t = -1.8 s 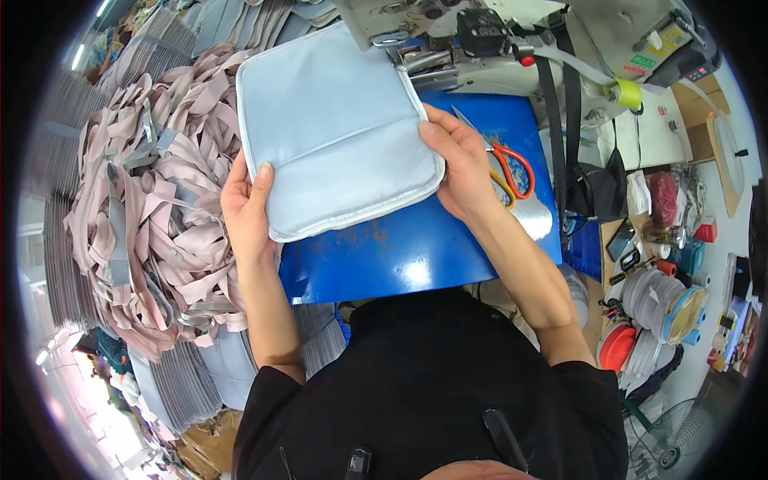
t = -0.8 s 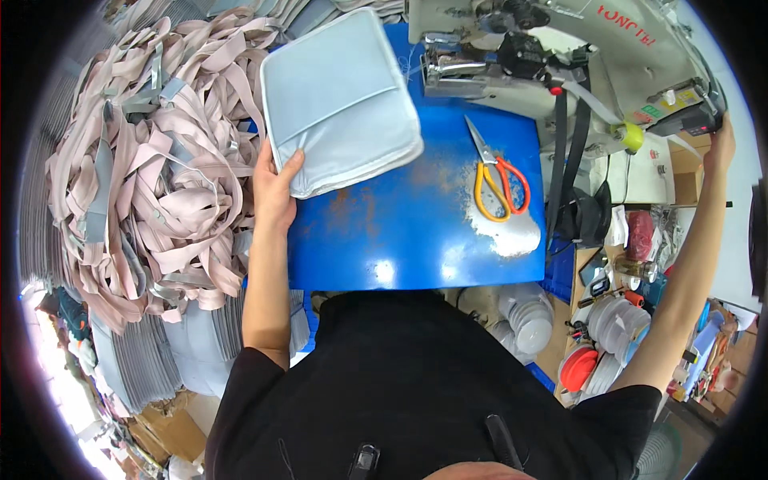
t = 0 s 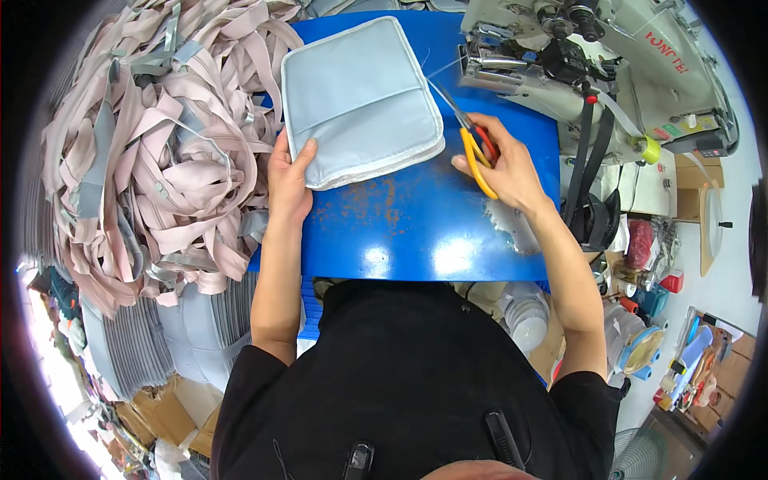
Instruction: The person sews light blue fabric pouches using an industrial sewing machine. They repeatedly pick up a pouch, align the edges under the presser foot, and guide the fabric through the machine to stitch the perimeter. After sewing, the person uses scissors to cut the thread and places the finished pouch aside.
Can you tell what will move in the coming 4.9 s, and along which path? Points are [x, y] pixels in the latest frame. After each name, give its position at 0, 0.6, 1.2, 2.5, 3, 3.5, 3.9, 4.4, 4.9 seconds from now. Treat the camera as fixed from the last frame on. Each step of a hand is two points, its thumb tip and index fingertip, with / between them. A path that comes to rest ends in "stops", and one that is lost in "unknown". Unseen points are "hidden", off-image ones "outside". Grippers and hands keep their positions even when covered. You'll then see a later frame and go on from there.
light blue pouch with white binding: [360, 103] outside hidden hidden hidden hidden hidden hidden hidden
scissors with red and yellow handles: [472, 134] [475, 156] [481, 149] [498, 154] stops
pink zipper strip loop: hidden hidden hidden hidden [267, 251] [424, 252] [404, 221] [400, 241] [281, 256]
left hand: [314, 142]/[306, 121] outside unknown
right hand: [457, 161]/[470, 122] [467, 167]/[478, 135] [485, 165]/[492, 137] [317, 143]/[332, 66] [316, 92]/[239, 131] [456, 189]/[434, 185] [481, 159]/[467, 119] [454, 164]/[446, 112] [439, 163]/[413, 153]

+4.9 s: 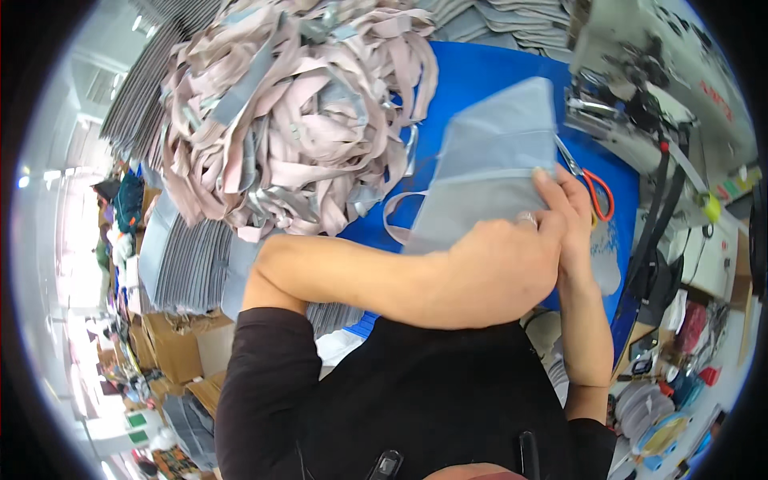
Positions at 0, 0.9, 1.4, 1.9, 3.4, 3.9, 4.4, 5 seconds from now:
pink zipper strip loop: [394, 216] [516, 165] [521, 160] [526, 162] hidden hidden [513, 237] [508, 225]
light blue pouch panel with mesh pocket: [492, 174] [493, 219] [494, 214] [489, 210] [509, 149] [506, 150] [502, 140] [510, 135]
left hand: [524, 275]/[534, 239] [481, 136]/[472, 130] [487, 137]/[475, 128] [502, 126]/[489, 121] [535, 64]/[552, 60] [532, 63]/[545, 59] [539, 58]/[545, 53] [528, 56]/[536, 48]
right hand: [545, 175]/[525, 166] [532, 212]/[532, 203] [534, 210]/[536, 215] [537, 215]/[536, 217] [574, 130]/[563, 127] [575, 127]/[565, 123] stops

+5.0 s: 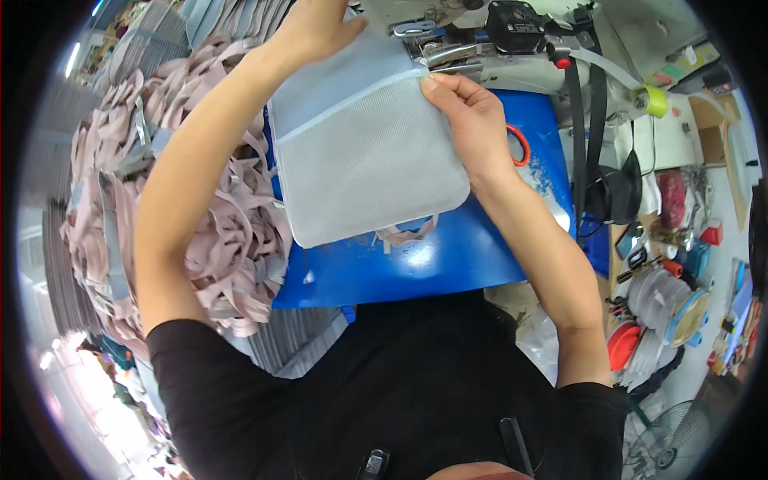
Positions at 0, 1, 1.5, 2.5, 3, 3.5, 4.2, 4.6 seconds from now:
pink zipper strip loop: [408, 232] [410, 168] [411, 152] [432, 167] [417, 139] hidden hidden [402, 175]
light blue pouch panel with mesh pocket: [364, 134] [340, 41] [250, 68] [344, 95] [392, 58] [350, 199] [378, 138] [356, 87]
left hand: [348, 28]/[354, 12] [319, 87]/[401, 72] [353, 92]/[408, 65] [346, 158]/[412, 122] [336, 92]/[381, 64] [419, 121]/[425, 95] [380, 226]/[439, 186] [338, 147]/[424, 113]
right hand: [426, 84]/[422, 83] [425, 91]/[414, 80] [422, 88]/[412, 80] [436, 123]/[423, 94] [424, 90]/[416, 81] [424, 88]/[418, 79] [445, 131]/[427, 109] [437, 114]/[421, 94]

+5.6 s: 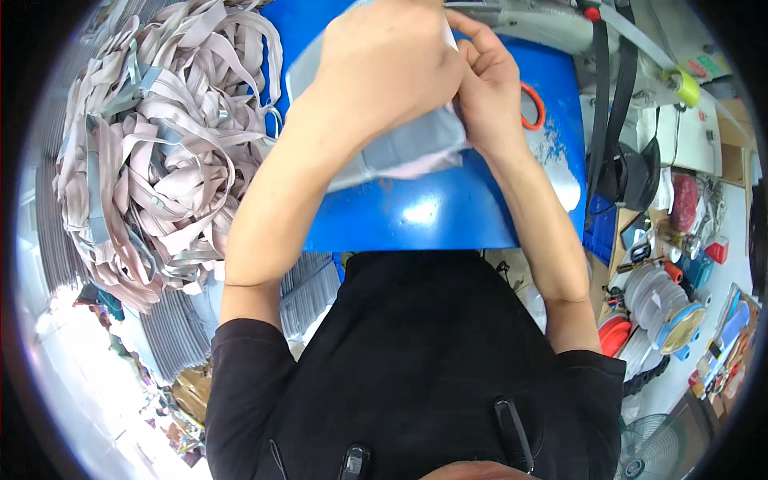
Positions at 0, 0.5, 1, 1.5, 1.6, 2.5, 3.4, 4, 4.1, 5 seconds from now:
pink zipper strip loop: [420, 167] [401, 132] [451, 102] [440, 75] [431, 69] [412, 45] [441, 134] [458, 198] [465, 199] hidden
light blue pouch panel with mesh pocket: [378, 126] [355, 82] [367, 59] [357, 26] [354, 16] [306, 72] [361, 102] [384, 97] [380, 100] [358, 92]
left hand: [430, 44]/[439, 11] [351, 100]/[378, 58] [409, 127]/[449, 106] [410, 84]/[441, 60] [410, 64]/[440, 40] [355, 20]/[402, 1] [426, 29]/[420, 15] [299, 88]/[294, 73] [299, 102]/[294, 81] [274, 88]/[253, 61]
right hand: [437, 47]/[434, 23] [436, 112]/[434, 92] [447, 125]/[444, 92] [438, 69]/[427, 54] [432, 49]/[424, 34] [431, 34]/[431, 22] [434, 12]/[426, 11] [420, 42]/[410, 13] [426, 41]/[412, 9] [438, 20]/[412, 14]

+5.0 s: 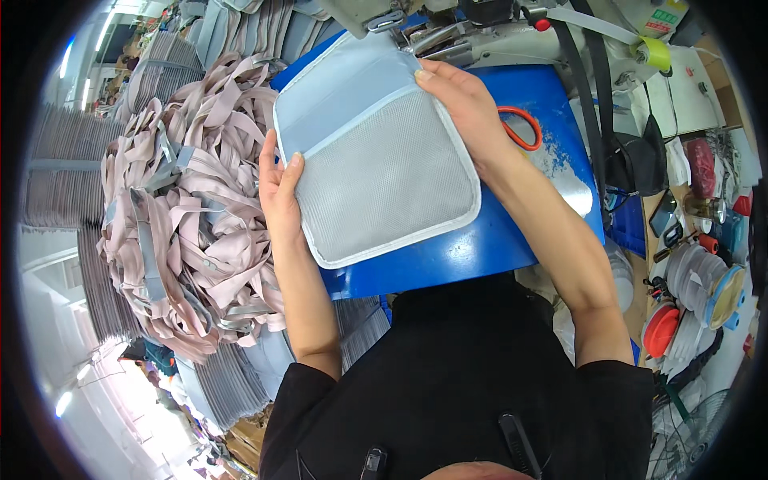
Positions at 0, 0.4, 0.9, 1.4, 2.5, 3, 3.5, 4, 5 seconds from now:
scissors with red and yellow handles: [518, 127] [518, 127] [518, 127] [518, 127] [518, 127] [518, 127] [460, 146] [525, 159] [503, 127]
light blue pouch panel with mesh pocket: [372, 150] [372, 142] [373, 145] [354, 120] [346, 105] [338, 137] [346, 143] [394, 156] [398, 239]
left hand: [300, 157]/[276, 134] [295, 149]/[274, 122] [299, 154]/[290, 125] [288, 125]/[275, 99] [319, 147]/[307, 131] [315, 175]/[303, 163] [311, 176]/[304, 162] [344, 265]/[357, 222] [184, 431]/[179, 432]
right hand: [421, 74]/[400, 72] [549, 23]/[529, 36] [431, 102]/[421, 87] [438, 102]/[416, 84] unknown

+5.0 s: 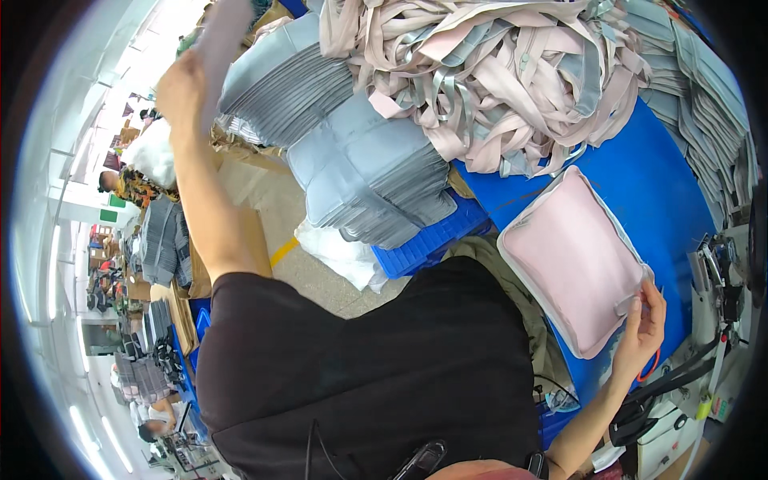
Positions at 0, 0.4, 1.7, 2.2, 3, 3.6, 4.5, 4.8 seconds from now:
light blue pouch panel with mesh pocket: [574, 262] [577, 179] [617, 233] [622, 282] [622, 289] hidden hidden hidden
plain light blue fabric panel: [222, 48] [555, 274] [560, 280] [572, 301] [576, 301] [632, 271] [647, 235] [656, 230]
left hand: [203, 56]/[197, 52] [487, 324]/[508, 316] [591, 211]/[589, 201] [586, 240]/[596, 232] [594, 246]/[591, 236] [692, 211]/[689, 198] [706, 212]/[718, 215] [710, 216]/[717, 216]
right hand: [637, 301]/[646, 281] [670, 258]/[630, 230] [628, 290]/[630, 285] [618, 323]/[629, 329] [616, 327]/[632, 341] [654, 314]/[645, 319] [690, 275]/[675, 270] [700, 270]/[685, 263]

